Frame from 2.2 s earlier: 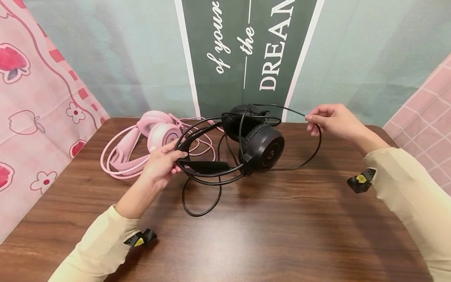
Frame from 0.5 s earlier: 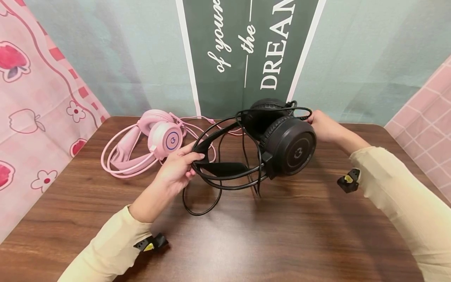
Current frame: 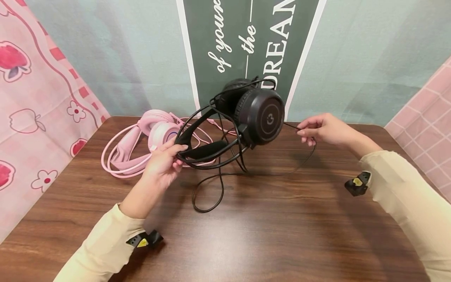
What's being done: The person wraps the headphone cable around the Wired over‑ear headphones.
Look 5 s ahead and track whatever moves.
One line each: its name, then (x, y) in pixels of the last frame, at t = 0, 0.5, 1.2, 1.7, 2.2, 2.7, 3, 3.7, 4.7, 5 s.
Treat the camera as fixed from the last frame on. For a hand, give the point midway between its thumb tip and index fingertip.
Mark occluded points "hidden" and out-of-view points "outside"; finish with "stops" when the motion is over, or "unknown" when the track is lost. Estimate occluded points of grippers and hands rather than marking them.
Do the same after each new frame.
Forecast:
black over-ear headphones: (234, 123) (219, 114) (222, 117) (203, 111) (204, 115) (209, 111) (218, 111) (233, 121) (239, 130) (243, 135)
black headphone cable: (311, 145) (328, 156) (333, 157) (353, 162) (353, 164) (353, 167) (349, 166) (337, 146) (332, 124) (333, 113)
left hand: (189, 142) (177, 138) (179, 138) (165, 135) (164, 135) (171, 132) (181, 131) (193, 132) (200, 137) (203, 140)
right hand: (304, 134) (312, 136) (319, 140) (340, 146) (338, 146) (338, 151) (333, 150) (321, 131) (310, 102) (311, 89)

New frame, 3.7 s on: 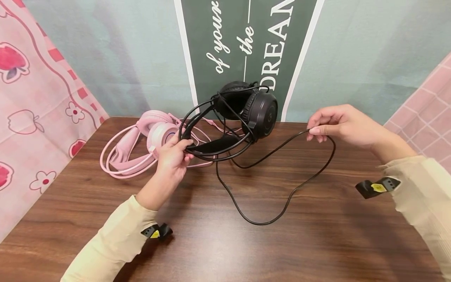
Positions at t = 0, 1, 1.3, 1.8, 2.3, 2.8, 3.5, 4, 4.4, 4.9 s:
black over-ear headphones: (231, 122) (237, 130) (241, 136) (246, 141) (251, 145) (255, 151) (255, 155) (256, 159) (256, 160) (259, 164)
black headphone cable: (334, 146) (329, 125) (329, 114) (328, 109) (322, 104) (326, 107) (332, 114) (332, 114) (329, 111) (321, 106)
left hand: (191, 133) (198, 138) (202, 141) (206, 143) (210, 146) (213, 148) (212, 150) (214, 153) (213, 155) (215, 157)
right hand: (318, 131) (307, 103) (308, 90) (307, 84) (297, 79) (300, 84) (305, 96) (308, 97) (306, 97) (305, 93)

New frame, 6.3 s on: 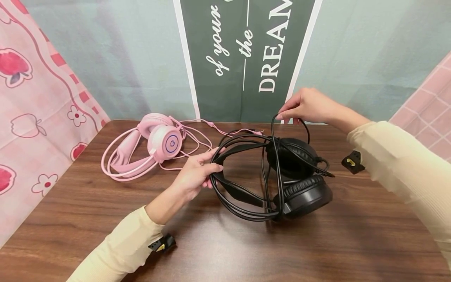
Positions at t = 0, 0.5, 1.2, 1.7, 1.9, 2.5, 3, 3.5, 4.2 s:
black over-ear headphones: (272, 177) (275, 181) (270, 173) (258, 172) (253, 170) (251, 175) (250, 176) stops
black headphone cable: (300, 121) (295, 130) (302, 132) (311, 149) (314, 152) stops
left hand: (228, 160) (230, 160) (221, 158) (214, 158) (212, 157) (211, 160) (212, 160) (210, 166) (214, 166)
right hand: (284, 119) (285, 134) (311, 141) (314, 148) (315, 150) (311, 149) (309, 147) (308, 148) (307, 150)

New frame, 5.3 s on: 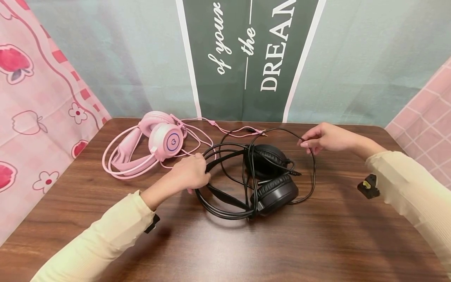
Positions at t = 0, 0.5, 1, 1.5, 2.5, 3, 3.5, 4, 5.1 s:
black over-ear headphones: (249, 181) (248, 182) (249, 183) (251, 185) (252, 185) (259, 186) (255, 166) (237, 138) (206, 122)
black headphone cable: (312, 153) (312, 154) (312, 154) (311, 150) (309, 145) (307, 145) (308, 145) (316, 151) (324, 147)
left hand: (207, 171) (204, 171) (206, 171) (208, 172) (209, 173) (214, 171) (208, 161) (193, 156) (173, 152)
right hand: (307, 145) (307, 146) (307, 146) (307, 143) (304, 134) (300, 137) (306, 142) (312, 141) (322, 137)

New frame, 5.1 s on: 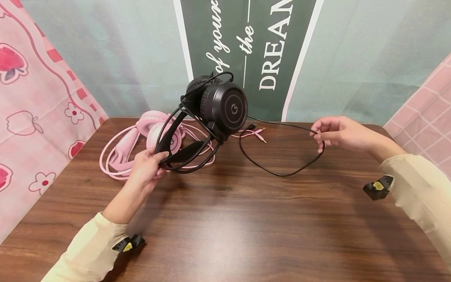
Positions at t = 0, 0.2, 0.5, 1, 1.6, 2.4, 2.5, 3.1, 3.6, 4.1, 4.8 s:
black over-ear headphones: (204, 121) (202, 121) (197, 119) (200, 121) (219, 132) (231, 143) (234, 147) (246, 162) (248, 170) (250, 176) (252, 182)
black headphone cable: (323, 146) (329, 149) (331, 153) (326, 159) (313, 162) (304, 158) (303, 157) (302, 151) (292, 148) (301, 133) (312, 123)
left hand: (171, 152) (169, 152) (167, 153) (170, 153) (183, 151) (193, 155) (194, 155) (204, 159) (207, 164) (208, 169) (208, 171)
right hand: (321, 137) (322, 139) (327, 142) (323, 152) (310, 159) (299, 155) (298, 154) (292, 149) (300, 148) (306, 134) (310, 117)

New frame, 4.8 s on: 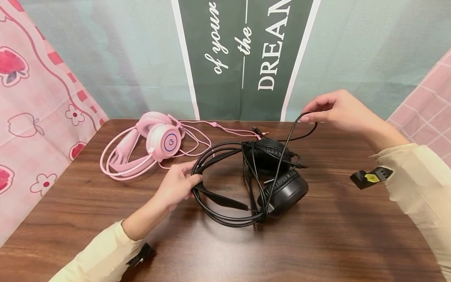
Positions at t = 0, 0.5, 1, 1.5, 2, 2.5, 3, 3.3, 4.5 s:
black over-ear headphones: (251, 182) (256, 189) (256, 190) (262, 195) (266, 197) (266, 193) (256, 176) (246, 163) (221, 129)
black headphone cable: (310, 123) (318, 123) (313, 123) (301, 126) (293, 131) (298, 141) (311, 142) (316, 144) (299, 139)
left hand: (207, 171) (211, 174) (210, 173) (217, 175) (221, 176) (220, 176) (207, 171) (198, 168) (179, 153)
right hand: (308, 117) (310, 115) (305, 117) (291, 120) (286, 128) (289, 140) (302, 136) (308, 134) (316, 149)

